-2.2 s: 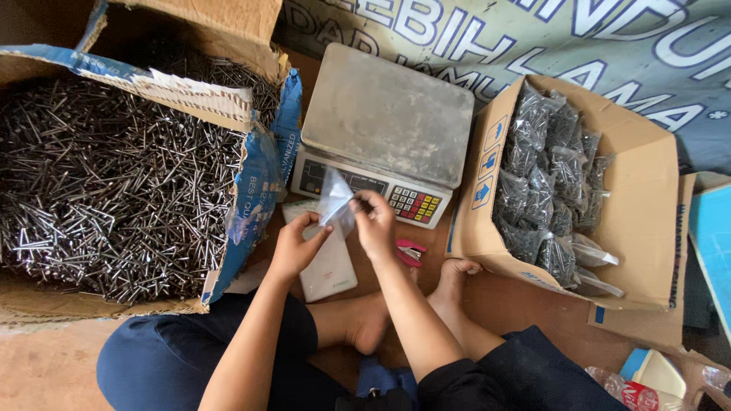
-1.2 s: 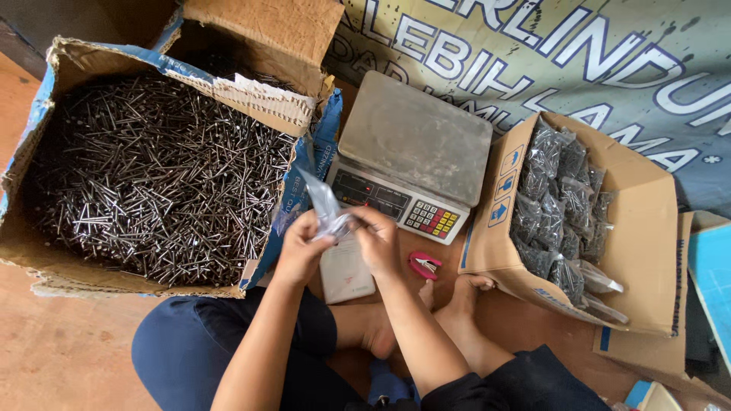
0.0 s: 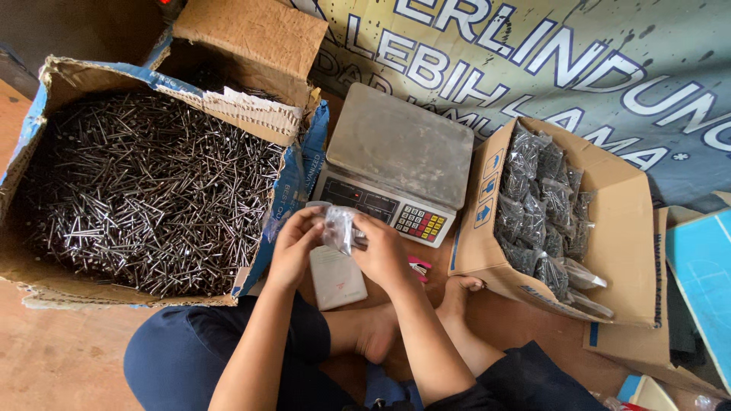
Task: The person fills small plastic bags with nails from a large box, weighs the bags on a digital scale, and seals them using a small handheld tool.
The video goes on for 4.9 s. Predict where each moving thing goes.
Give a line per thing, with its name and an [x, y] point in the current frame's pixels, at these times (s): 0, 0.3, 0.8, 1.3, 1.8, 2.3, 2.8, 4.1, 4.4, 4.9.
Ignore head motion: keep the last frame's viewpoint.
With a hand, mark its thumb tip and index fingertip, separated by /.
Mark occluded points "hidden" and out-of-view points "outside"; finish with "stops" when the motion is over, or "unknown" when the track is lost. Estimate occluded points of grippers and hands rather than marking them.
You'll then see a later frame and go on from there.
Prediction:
small clear plastic bag: [336, 227] [341, 229] [329, 222] [326, 223] [324, 221] [331, 225] [312, 223] [154, 188] [142, 169] [132, 162]
left hand: [321, 225]/[320, 206] [310, 215]/[319, 226] [289, 218]/[295, 219] [288, 216]/[294, 218] [280, 211]/[288, 214] [288, 215]/[297, 218] [285, 217]/[296, 225] [149, 211]/[145, 207] [140, 182]/[139, 174] [127, 183]/[123, 178]
right hand: [350, 247]/[347, 217] [358, 255]/[361, 211] [354, 247]/[362, 201] [355, 252]/[356, 206] [363, 236]/[357, 217] [370, 209]/[376, 203] [329, 231]/[333, 202] [195, 177]/[185, 156] [210, 249]/[190, 187] [219, 224]/[198, 191]

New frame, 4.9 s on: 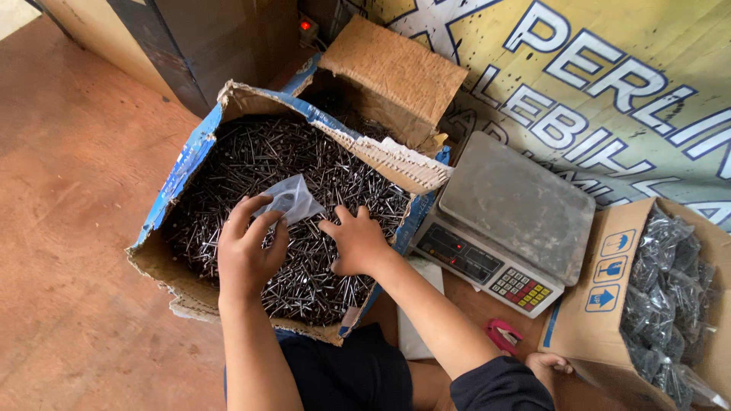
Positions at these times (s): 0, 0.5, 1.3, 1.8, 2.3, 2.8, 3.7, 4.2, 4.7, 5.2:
small clear plastic bag: [291, 201] [311, 208] [311, 206] [309, 208] [311, 209] [311, 209] [308, 208] [298, 202] [319, 218] [319, 218]
handful of nails: hidden hidden hidden hidden hidden hidden hidden [349, 217] [331, 190] [330, 194]
left hand: [282, 219]/[282, 215] [301, 226]/[303, 225] [306, 226]/[307, 223] [303, 227]/[304, 224] [303, 229]/[305, 227] [305, 228]/[306, 225] [302, 228]/[303, 225] [292, 223]/[293, 220] [325, 236]/[328, 230] [327, 239]/[330, 233]
right hand: [337, 264]/[322, 225] [338, 261]/[330, 232] [331, 258]/[325, 223] [334, 262]/[327, 229] [338, 267]/[330, 238] [340, 263]/[327, 239] [343, 261]/[331, 245] [347, 219]/[340, 209] [323, 203]/[322, 198] [328, 208]/[323, 192]

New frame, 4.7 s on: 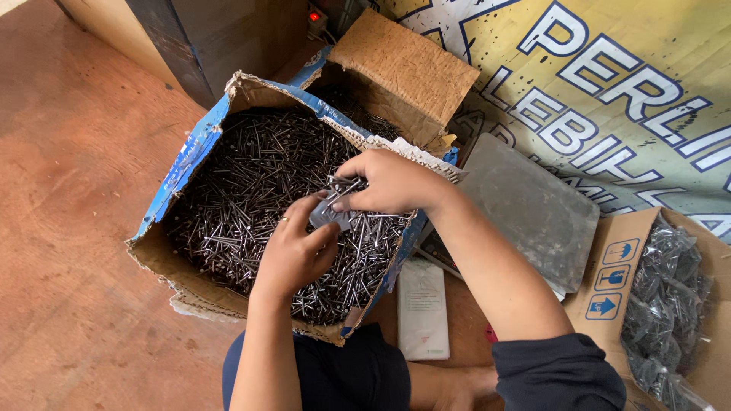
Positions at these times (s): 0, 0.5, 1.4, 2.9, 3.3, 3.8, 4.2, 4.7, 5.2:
small clear plastic bag: [327, 216] [327, 216] [328, 217] [337, 209] [330, 210] [321, 202] stops
handful of nails: [342, 188] [339, 192] [334, 207] hidden hidden hidden hidden hidden hidden
left hand: [332, 235]/[335, 229] [334, 237]/[337, 232] [335, 236]/[339, 230] [335, 232]/[338, 224] [326, 226]/[329, 219] [317, 219]/[319, 214] [317, 219]/[320, 214] [322, 220]/[324, 215] [323, 220]/[326, 215]
right hand: [333, 202]/[332, 196] [337, 207]/[331, 189] [337, 204]/[324, 185] [361, 196]/[342, 182] [346, 288]/[354, 217] [353, 304]/[334, 240] [347, 293]/[340, 242] [342, 292]/[340, 251] [340, 289]/[339, 254]

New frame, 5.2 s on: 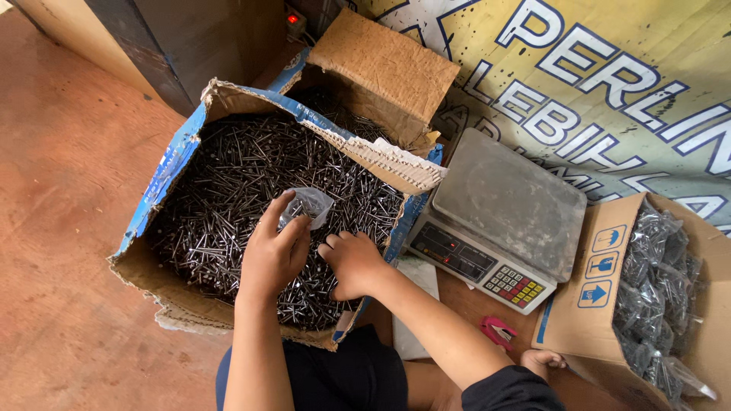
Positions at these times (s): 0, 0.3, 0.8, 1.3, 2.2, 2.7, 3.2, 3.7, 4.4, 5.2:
small clear plastic bag: [307, 208] [308, 207] [306, 211] [304, 211] [303, 212] [301, 213] [299, 212] [292, 220] [293, 220] [295, 207]
handful of nails: hidden hidden hidden hidden hidden [332, 267] [346, 210] [296, 206] [296, 209] hidden
left hand: [306, 225]/[308, 220] [307, 225]/[308, 221] [306, 230]/[307, 224] [303, 231]/[306, 227] [302, 233]/[304, 229] [300, 233]/[303, 229] [301, 233]/[304, 229] [302, 234]/[307, 230] [301, 235]/[306, 231] [293, 234]/[299, 228]
right hand: [329, 293]/[326, 257] [331, 297]/[326, 255] [330, 297]/[325, 254] [334, 298]/[322, 250] [333, 286]/[317, 255] [337, 280]/[323, 254] [351, 215]/[324, 199] [313, 208]/[279, 188] [306, 205]/[286, 199] [311, 188]/[308, 187]

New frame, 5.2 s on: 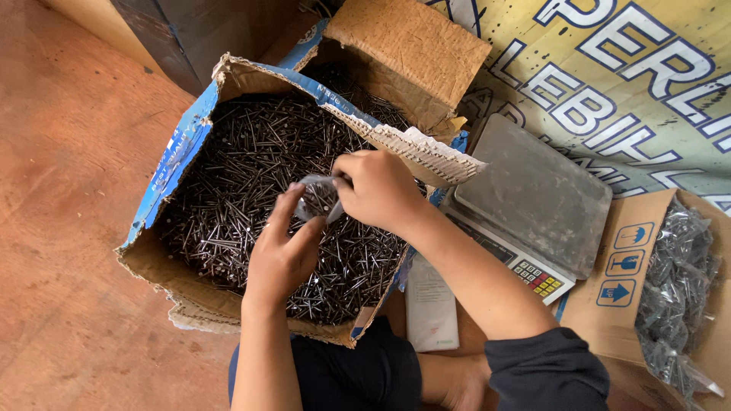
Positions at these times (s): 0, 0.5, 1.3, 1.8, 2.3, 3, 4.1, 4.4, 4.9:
handful of nails: hidden hidden hidden hidden [372, 195] [322, 195] [321, 202] hidden hidden
left hand: [315, 227]/[322, 222] [311, 221]/[319, 217] [311, 220]/[316, 218] [307, 221]/[314, 218] [312, 225]/[320, 221] [314, 228]/[324, 222] [316, 227]/[323, 225] [309, 219]/[292, 205] [317, 221]/[311, 219]
right hand: [338, 179]/[333, 178] [349, 234]/[320, 193] [355, 218]/[342, 207] [355, 220]/[346, 206] [372, 205]/[358, 200] [336, 202]/[315, 204] [323, 203]/[316, 194] [330, 189]/[330, 182] [342, 189]/[335, 179]

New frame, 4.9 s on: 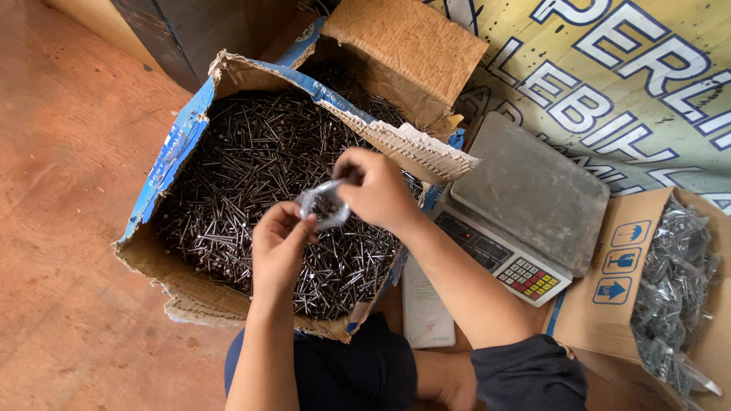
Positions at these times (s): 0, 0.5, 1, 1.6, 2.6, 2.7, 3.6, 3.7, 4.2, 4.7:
small clear plastic bag: [324, 205] [335, 216] [338, 221] [348, 246] [314, 213] [307, 209] [325, 226] [324, 225] [310, 224] [322, 218]
handful of nails: hidden hidden hidden hidden hidden hidden hidden hidden [335, 218] [364, 160]
left hand: [314, 217]/[308, 215] [310, 218]/[302, 210] [309, 219]/[306, 200] [353, 267]/[351, 238] [288, 235]/[313, 226] [287, 229]/[311, 221] [311, 243]/[318, 236] [309, 241]/[317, 234] [302, 234]/[310, 236] [318, 226]/[324, 221]
right hand: [339, 185]/[331, 175] [361, 193]/[346, 179] [371, 203]/[362, 181] [365, 210]/[341, 199] [331, 262]/[323, 209] [332, 260]/[321, 210] [335, 249]/[342, 214] [334, 258]/[337, 220] [350, 237]/[341, 221] [386, 199]/[368, 178]

